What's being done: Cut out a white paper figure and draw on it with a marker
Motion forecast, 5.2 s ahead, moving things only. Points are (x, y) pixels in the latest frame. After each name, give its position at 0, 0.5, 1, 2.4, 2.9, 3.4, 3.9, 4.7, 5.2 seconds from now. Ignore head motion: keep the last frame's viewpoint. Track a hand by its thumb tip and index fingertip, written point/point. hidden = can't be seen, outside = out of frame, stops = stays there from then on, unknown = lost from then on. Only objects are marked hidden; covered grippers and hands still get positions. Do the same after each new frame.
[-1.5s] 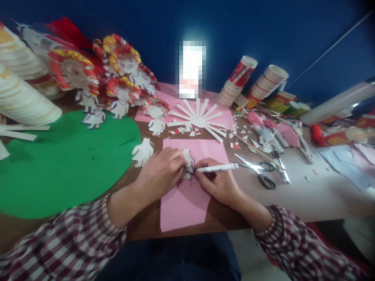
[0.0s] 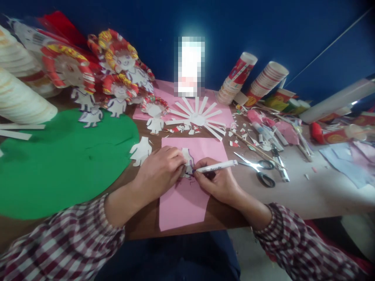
white marker pen: (216, 166) (216, 166) (216, 166) (216, 167) (216, 167) (216, 166) (216, 165) (221, 159) (218, 161)
right hand: (196, 173)/(195, 172) (195, 173)/(194, 171) (196, 174)/(194, 174) (196, 175)/(195, 176) (197, 177)/(195, 176) (197, 177)/(196, 176) (197, 175)/(197, 175) (203, 166)/(206, 166) (200, 170)/(199, 167)

